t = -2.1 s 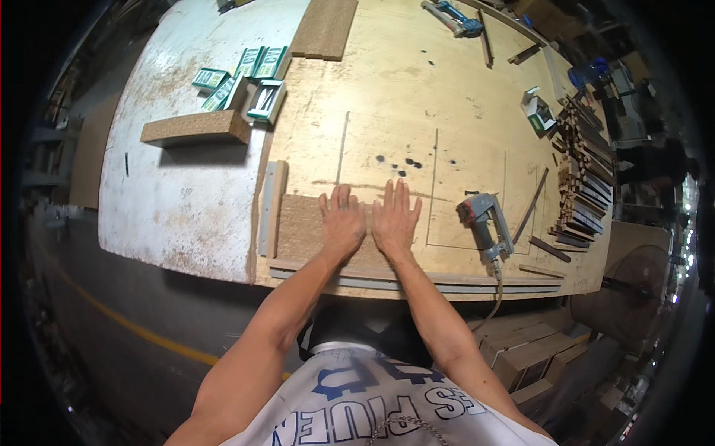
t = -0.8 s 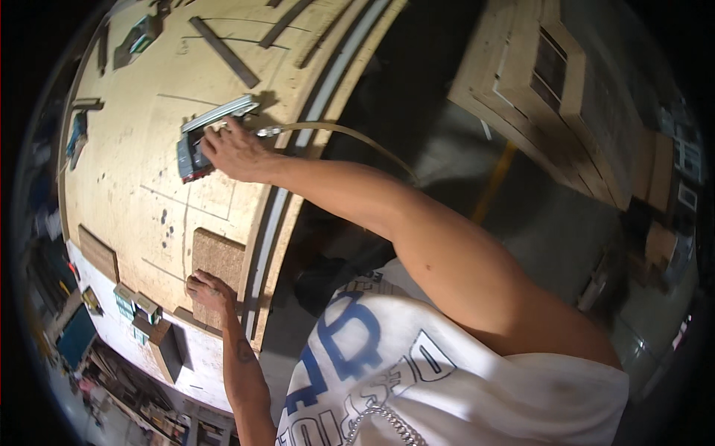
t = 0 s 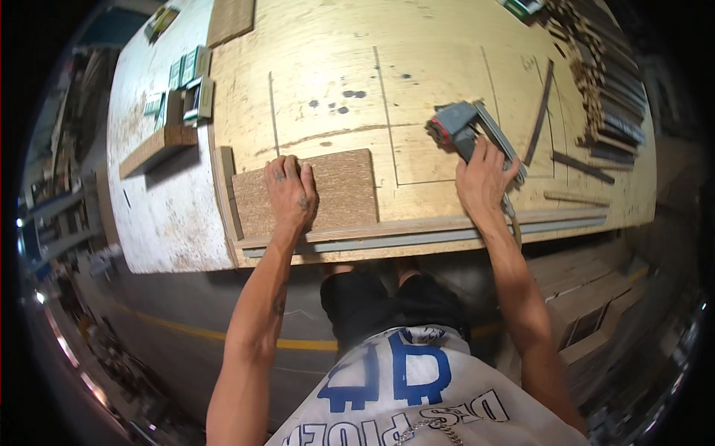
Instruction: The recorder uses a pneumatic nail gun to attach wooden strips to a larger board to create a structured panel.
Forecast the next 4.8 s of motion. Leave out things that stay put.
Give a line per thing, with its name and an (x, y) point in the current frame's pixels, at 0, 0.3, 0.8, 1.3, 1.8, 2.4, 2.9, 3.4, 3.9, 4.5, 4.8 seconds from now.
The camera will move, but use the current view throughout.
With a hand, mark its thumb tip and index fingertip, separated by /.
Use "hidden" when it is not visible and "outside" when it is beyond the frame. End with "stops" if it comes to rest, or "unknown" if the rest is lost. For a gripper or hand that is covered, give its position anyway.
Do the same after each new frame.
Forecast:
gray and red pneumatic nail gun: (469, 134) (465, 128) (438, 154) (436, 143) (472, 136) (449, 141) (402, 153) (398, 149) (391, 151) (387, 150) (396, 146)
left hand: (306, 166)/(294, 157) (309, 170)/(301, 159) (315, 168)/(310, 155) (320, 171)/(315, 160) (339, 181)/(321, 154) (329, 183)/(318, 160) (323, 177)/(316, 156) stops
right hand: (469, 159)/(479, 138) (463, 148)/(487, 125) (442, 177)/(455, 174) (446, 182)/(446, 150) (474, 158)/(486, 139) (455, 177)/(467, 154) (417, 196)/(410, 158) (415, 178)/(406, 159) (411, 172)/(402, 155) (409, 170)/(399, 152) (410, 184)/(417, 151)

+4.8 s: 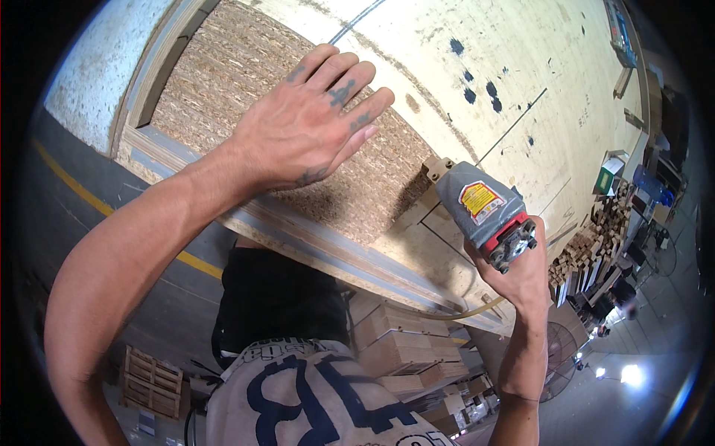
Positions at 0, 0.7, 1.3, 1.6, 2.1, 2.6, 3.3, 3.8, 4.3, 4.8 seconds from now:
gray and red pneumatic nail gun: (483, 209) (483, 207) (466, 209) (469, 212) (464, 226) (457, 248) (435, 247) (439, 247) (437, 248) (443, 244)
right hand: (455, 255)/(480, 221) (457, 251)/(487, 218) (457, 250)/(462, 218) (458, 252)/(465, 219) (450, 261)/(463, 233) (437, 285)/(449, 242) (428, 278)/(437, 246) (427, 284)/(440, 234) (428, 285)/(440, 239) (432, 286)/(441, 254)

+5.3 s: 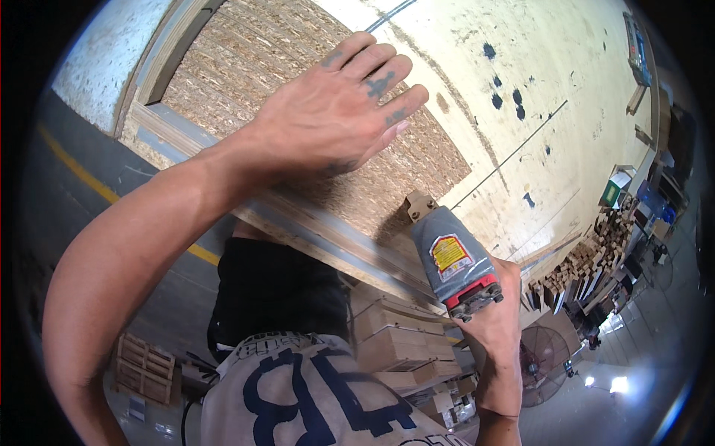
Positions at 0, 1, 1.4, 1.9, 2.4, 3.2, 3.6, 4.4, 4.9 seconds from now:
gray and red pneumatic nail gun: (452, 259) (453, 262) (448, 265) (435, 258) (420, 279) (426, 279) (409, 283) (402, 293) (408, 290)
right hand: (444, 289)/(452, 259) (438, 298)/(449, 265) (438, 296)/(449, 266) (432, 294)/(439, 255) (415, 308)/(426, 274) (417, 306)/(427, 269) (404, 313)/(415, 280) (406, 331)/(418, 276) (407, 327)/(417, 277)

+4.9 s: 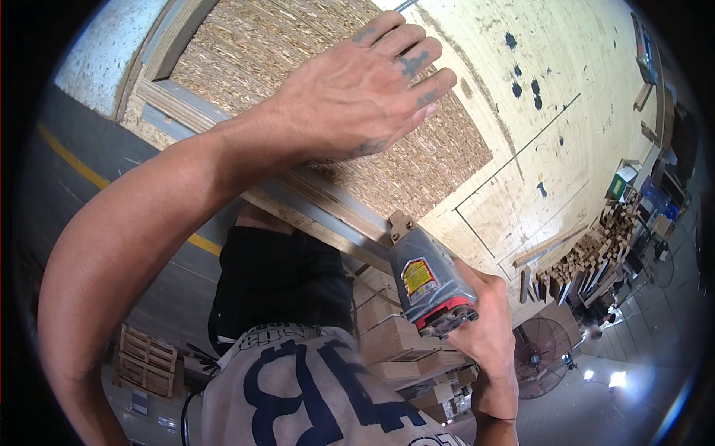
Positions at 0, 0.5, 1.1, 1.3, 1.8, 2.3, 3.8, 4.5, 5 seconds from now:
gray and red pneumatic nail gun: (426, 279) (429, 278) (462, 282) (482, 232) (499, 221) (510, 246) (510, 246) (515, 228) (505, 234)
rectangular brown particleboard panel: (340, 94) (340, 94) (340, 94) (340, 94) (340, 94) (338, 90) (347, 106) (341, 110) (341, 110)
left hand: (426, 114)/(445, 69) (431, 115)/(448, 72) (415, 108)/(436, 80) (369, 80)/(395, 51) (373, 82)/(392, 55) (414, 97)/(434, 71) (361, 54)/(381, 21) (346, 38)/(369, 11) (339, 39)/(367, 12)
right hand: (427, 317)/(437, 266) (428, 311)/(440, 272) (450, 315)/(475, 269) (457, 248)/(484, 232) (449, 195)/(492, 203) (397, 128)/(452, 98) (502, 177)/(507, 152) (506, 239)/(554, 246) (461, 4)/outside

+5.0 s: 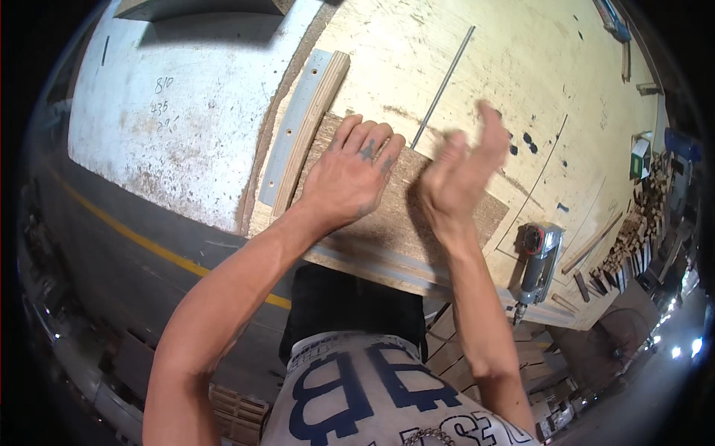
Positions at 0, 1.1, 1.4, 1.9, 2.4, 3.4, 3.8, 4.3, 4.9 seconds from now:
left hand: (388, 163)/(399, 138) (428, 118)/(395, 126) (417, 126)/(397, 125) (414, 151)/(399, 144) (424, 182)/(398, 134) (418, 186)/(400, 132) (417, 186)/(398, 130) (394, 178)/(385, 130) (380, 168)/(384, 129)
right hand: (454, 134)/(476, 104) (435, 129)/(456, 105) (431, 126)/(451, 102) (400, 194)/(426, 155) (495, 238)/(515, 224) (480, 258)/(505, 249) (489, 256)/(504, 241) (486, 272)/(495, 247) (485, 276)/(495, 238)

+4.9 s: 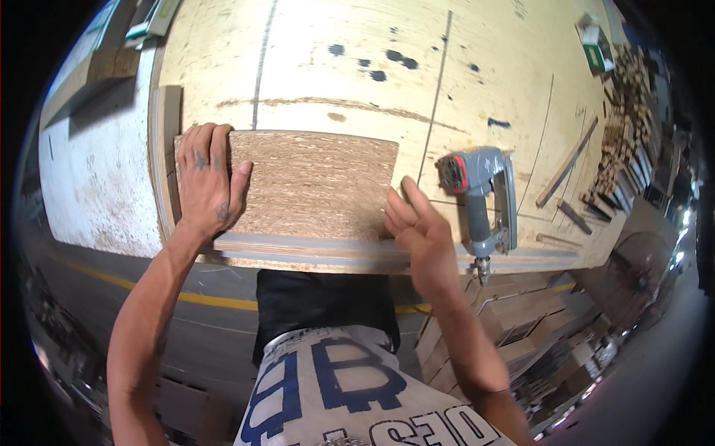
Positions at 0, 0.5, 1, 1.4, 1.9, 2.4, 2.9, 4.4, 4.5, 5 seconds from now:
gray and red pneumatic nail gun: (483, 192) (478, 179) (513, 187) (491, 164) (367, 140) (371, 141) (376, 156) (370, 200) (369, 202) (365, 205)
left hand: (241, 161)/(228, 125) (235, 161)/(224, 127) (244, 159)/(232, 124) (250, 157)/(236, 123) (258, 156)/(240, 122) stops
right hand: (405, 234)/(412, 184) (478, 206)/(491, 181) (486, 200)/(508, 205) (467, 193)/(482, 193) (356, 188)/(363, 173) (366, 187)/(366, 170) (372, 200)/(365, 173) (371, 238)/(368, 216) (369, 238)/(366, 216) (366, 237)/(361, 214)

